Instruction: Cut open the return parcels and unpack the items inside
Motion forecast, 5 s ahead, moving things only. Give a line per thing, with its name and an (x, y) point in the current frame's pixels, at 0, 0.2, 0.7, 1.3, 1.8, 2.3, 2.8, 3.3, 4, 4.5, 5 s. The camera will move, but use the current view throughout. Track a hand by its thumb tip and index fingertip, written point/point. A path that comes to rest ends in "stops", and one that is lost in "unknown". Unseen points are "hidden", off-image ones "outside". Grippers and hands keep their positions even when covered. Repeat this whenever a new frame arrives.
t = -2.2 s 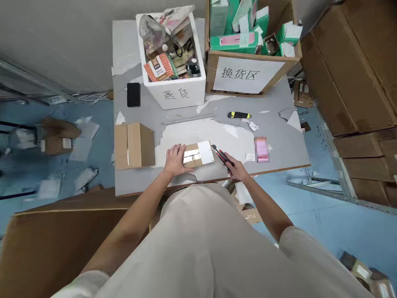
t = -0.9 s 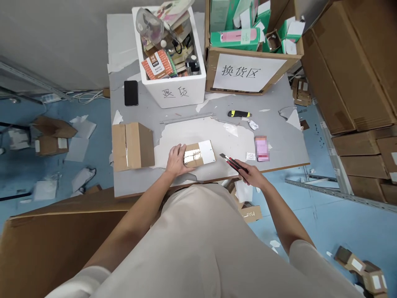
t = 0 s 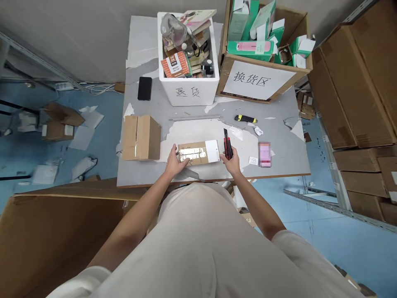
red and black utility knife: (228, 145) (230, 145) (214, 138) (207, 147) (210, 142) (232, 145) (236, 155) (225, 150) (209, 143) (210, 131) (223, 150)
left hand: (188, 159)/(175, 144) (189, 159)/(179, 147) (189, 158)/(180, 146) (189, 155)/(180, 144) (188, 154)/(180, 142) (188, 155)/(184, 137) (191, 154)/(188, 138) (191, 152)/(183, 136) (206, 163)/(212, 160) (204, 164)/(212, 162) (182, 158)/(179, 152)
right hand: (221, 155)/(227, 146) (221, 156)/(230, 145) (213, 153)/(215, 135) (212, 149)/(211, 144) (212, 148)/(212, 142) (227, 151)/(231, 149) (232, 159)/(236, 157) unknown

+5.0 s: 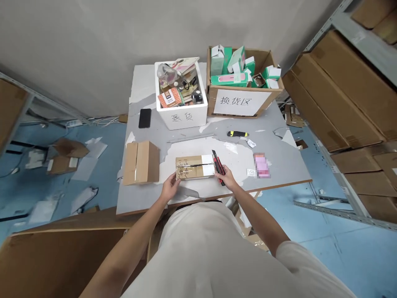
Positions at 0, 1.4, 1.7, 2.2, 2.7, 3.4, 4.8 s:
small taped cardboard box with white label: (195, 166) (200, 173) (199, 173) (199, 171) (201, 171) (201, 171) (205, 169)
red and black utility knife: (218, 166) (221, 157) (215, 156) (193, 170) (195, 171) (204, 170) (231, 172)
left hand: (180, 178)/(177, 172) (188, 177)/(181, 170) (193, 185)/(197, 180) (194, 183)/(197, 178) (194, 183)/(198, 178) (194, 184)/(198, 179) (200, 185)/(194, 161)
right hand: (215, 175)/(219, 169) (216, 164)/(222, 163) (216, 165)/(216, 156) (205, 169)/(192, 169) (205, 172)/(193, 170) (214, 171)/(202, 170) (234, 178)/(233, 170)

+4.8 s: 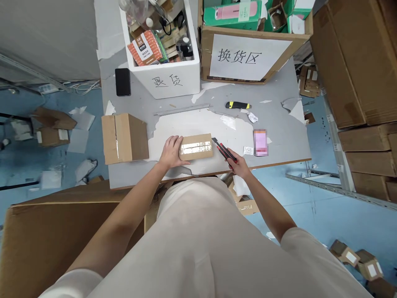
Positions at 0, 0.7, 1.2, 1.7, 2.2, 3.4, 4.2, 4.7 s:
red and black utility knife: (225, 151) (227, 161) (219, 155) (192, 122) (205, 161) (214, 150) (214, 148) (216, 146)
left hand: (190, 164)/(184, 138) (189, 163)/(184, 138) (175, 142)/(173, 135) (185, 166)/(182, 165) (183, 127)/(183, 120) (187, 163)/(179, 135) stops
right hand: (227, 159)/(228, 148) (231, 170)/(227, 159) (223, 156)/(223, 155) (203, 122)/(205, 121) (213, 163)/(215, 161) (223, 156)/(226, 145) stops

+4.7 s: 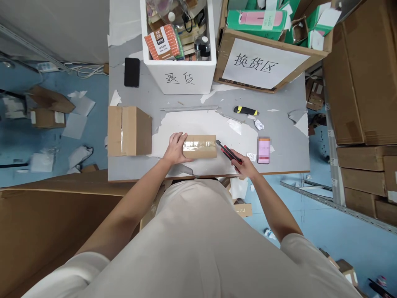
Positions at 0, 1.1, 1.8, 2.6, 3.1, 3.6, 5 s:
small taped cardboard box with white label: (198, 147) (198, 149) (191, 149) (191, 147) (191, 148) (193, 153) (188, 149)
red and black utility knife: (229, 153) (233, 151) (222, 164) stops
white foam wrapping sheet: hidden hidden hidden hidden (195, 148) (195, 148) (187, 145)
left hand: (192, 161)/(188, 134) (191, 157)/(187, 141) (188, 170)/(192, 156) (177, 160)/(179, 140) (172, 157)/(180, 148) (186, 158)/(187, 158) (183, 159)/(178, 143)
right hand: (231, 160)/(230, 149) (234, 160)/(237, 151) (202, 149)/(200, 138) (204, 157)/(200, 148) (213, 156)/(203, 157) (208, 152)/(208, 155) (200, 150)/(194, 144)

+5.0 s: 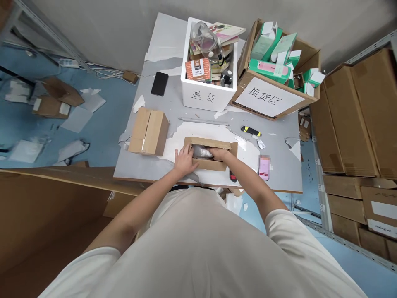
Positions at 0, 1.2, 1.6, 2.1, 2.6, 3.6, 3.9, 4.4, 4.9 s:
small taped cardboard box with white label: (208, 154) (232, 152) stops
white foam wrapping sheet: (202, 151) (206, 139) (171, 150) (172, 163) (171, 168) stops
translucent plastic bag with recycling mark: hidden (218, 160) (212, 145) (218, 143) (201, 145) (216, 161) (208, 147) (213, 155) (212, 139)
clear safety goggles with black strap: hidden hidden (214, 147) (219, 145) (202, 148) (214, 162) (209, 154) (214, 156) (213, 141)
left hand: (197, 164)/(194, 149) (188, 145)/(196, 142) (156, 154)/(160, 152) (178, 162)/(143, 150) (218, 164)/(213, 156) (204, 151)/(206, 158) (193, 142)/(206, 147) (199, 141)/(208, 143) (195, 136)/(204, 133)
right hand: (212, 158)/(206, 152) (221, 169)/(223, 154) (227, 165)/(226, 151) (230, 165)/(232, 151) (200, 191)/(210, 166) (269, 131)/(263, 138) (221, 169)/(218, 155) (233, 159)/(227, 158) (233, 168)/(228, 163)

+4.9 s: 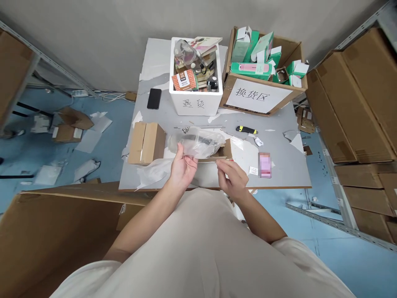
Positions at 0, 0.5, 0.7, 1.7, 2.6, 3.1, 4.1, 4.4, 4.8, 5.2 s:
translucent plastic bag with recycling mark: (197, 142) (203, 141) (208, 146) (117, 138) hidden hidden hidden hidden hidden hidden
clear safety goggles with black strap: (198, 143) (204, 146) (209, 151) (224, 155) (204, 152) (199, 153) (187, 149) (200, 150) (204, 150) (201, 155)
left hand: (180, 141)/(189, 137) (195, 150)/(202, 149) (175, 139)/(185, 140) (122, 156)/(116, 157) (183, 151)/(185, 145) (178, 152)/(182, 154) (200, 153)/(215, 160) (163, 150)/(182, 149) (184, 153)/(185, 150) (190, 152)/(192, 154)
right hand: (217, 167)/(212, 162) (221, 155)/(221, 145) (227, 160)/(224, 150) (249, 156)/(246, 158) (229, 147)/(224, 150) (217, 171)/(222, 144) (208, 153)/(206, 145) (224, 151)/(221, 147) (227, 151)/(226, 145) (244, 158)/(252, 132)

